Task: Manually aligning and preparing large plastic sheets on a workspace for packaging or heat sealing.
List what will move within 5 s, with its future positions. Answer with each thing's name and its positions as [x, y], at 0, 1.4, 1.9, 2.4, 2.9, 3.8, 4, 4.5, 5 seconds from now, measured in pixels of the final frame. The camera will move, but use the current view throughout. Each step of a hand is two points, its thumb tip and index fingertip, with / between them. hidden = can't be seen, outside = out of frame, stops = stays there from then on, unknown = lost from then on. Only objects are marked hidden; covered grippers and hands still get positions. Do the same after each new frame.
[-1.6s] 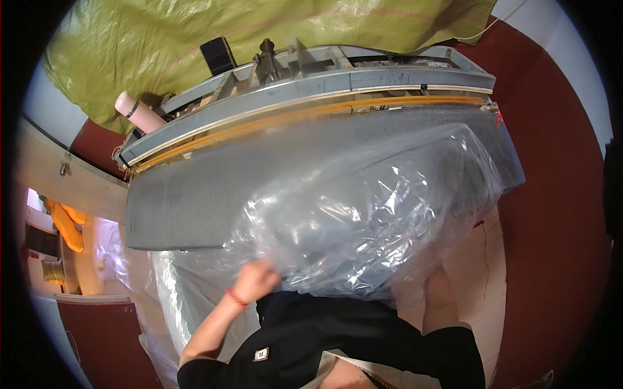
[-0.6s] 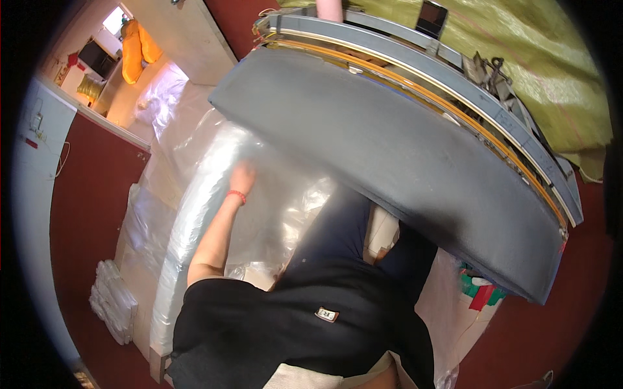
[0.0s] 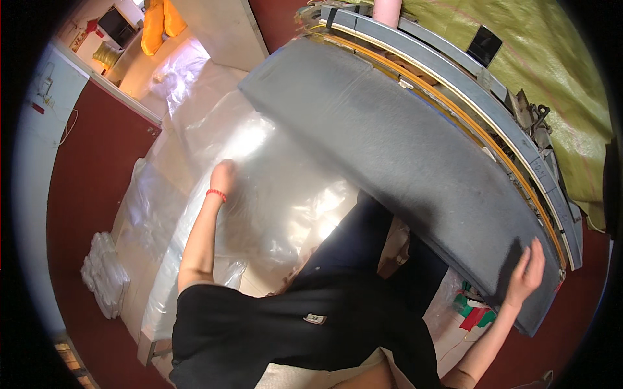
large clear plastic sheet: [277, 199] [391, 256] [450, 208] [509, 230] [483, 215] [354, 177] [356, 176] [274, 239] [445, 258]
roll of clear plastic film: [200, 214] [200, 214] [200, 214] hidden hidden [200, 229] [201, 228] [148, 257] [148, 257]
left hand: [232, 171]/[233, 171] [359, 224]/[356, 217] [268, 11]/[263, 5] [299, 62]/[291, 51] [274, 54]/[269, 45] [176, 265]/[176, 268] [160, 279]/[162, 279] [299, 163]/[318, 136] [331, 21]/[327, 17]
right hand: [530, 250]/[536, 240] [512, 333]/[515, 327] [535, 313]/[536, 310] [568, 279]/[576, 275] [532, 285]/[543, 285] [554, 220]/[563, 212] [558, 225]/[567, 218] [389, 196]/[394, 142] [453, 311]/[452, 308]

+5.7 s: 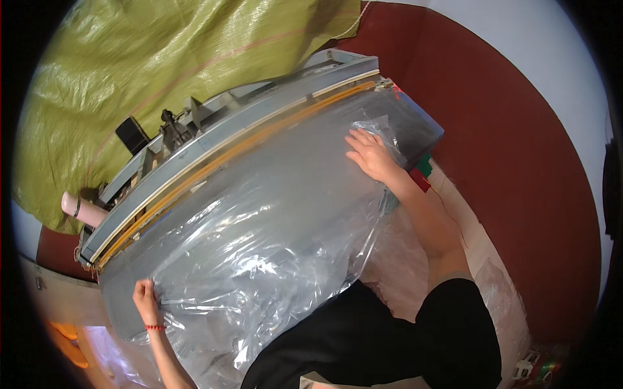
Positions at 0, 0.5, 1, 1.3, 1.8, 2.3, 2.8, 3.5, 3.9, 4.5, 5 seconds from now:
large clear plastic sheet: [268, 253] [269, 236] [267, 232] [267, 232] [266, 231] [242, 283] [231, 292] [239, 288] [246, 249] [240, 283] [242, 291]
left hand: [148, 279]/[151, 287] [133, 290]/[137, 294] [135, 292]/[138, 294] [135, 292]/[138, 294] [135, 290]/[139, 293] [153, 324]/[152, 321] [148, 308]/[139, 297] [134, 274]/[129, 272] [109, 266]/[112, 269] [138, 281]/[136, 282] [140, 280]/[136, 277]
right hand: [352, 154]/[350, 139] [377, 129]/[387, 126] [372, 122]/[376, 117] [370, 124]/[378, 115] [359, 117]/[369, 112] [418, 107]/[421, 100] [417, 102]/[421, 101] [450, 109]/[448, 109] [424, 87]/[424, 88] [438, 100]/[439, 101] [460, 110]/[459, 109]

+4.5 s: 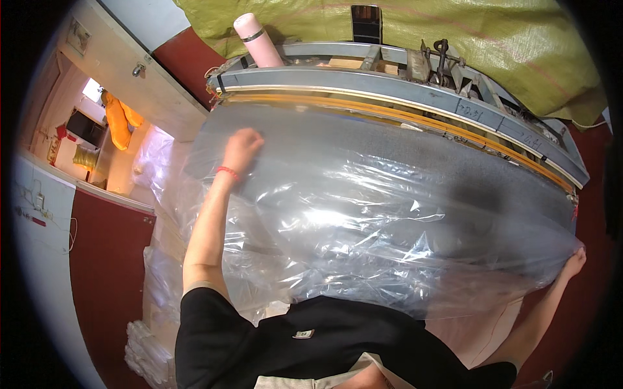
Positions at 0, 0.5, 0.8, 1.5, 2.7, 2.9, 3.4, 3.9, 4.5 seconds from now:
large clear plastic sheet: [355, 229] [352, 238] [393, 220] [415, 197] [315, 232] [313, 232] [343, 254] [418, 239] [448, 257]
left hand: [260, 142]/[256, 141] [265, 144]/[262, 138] [210, 104]/[217, 103] [234, 98]/[234, 102] [234, 146]/[237, 143] [242, 174]/[242, 171] [180, 163]/[184, 159] [216, 115]/[206, 111] [519, 250]/[515, 246]
right hand: [582, 248]/[581, 248] [584, 274]/[584, 271] [581, 234]/[579, 231] [569, 189]/[569, 192] [326, 146]/[335, 122] [351, 164]/[358, 165] [580, 255]/[580, 256] [572, 242]/[572, 246] [572, 232]/[571, 237]

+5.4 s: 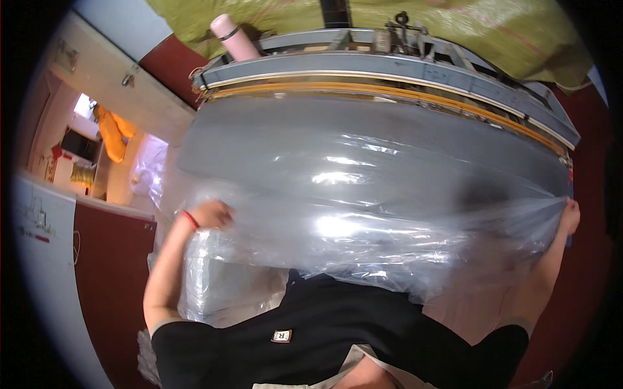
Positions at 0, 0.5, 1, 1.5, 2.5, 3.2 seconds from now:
large clear plastic sheet: [355, 219] [347, 205] [352, 209] [394, 176] [355, 173] [330, 199]
left hand: [228, 223]/[231, 220] [258, 163]/[258, 144] [263, 129]/[259, 126] [226, 96]/[227, 102] [240, 106]/[240, 105] [217, 188]/[215, 189]
right hand: [571, 199]/[572, 201] [572, 202]/[573, 205] [589, 224]/[587, 220] [558, 151]/[557, 154] [579, 169]/[582, 168] [385, 117]/[388, 118]

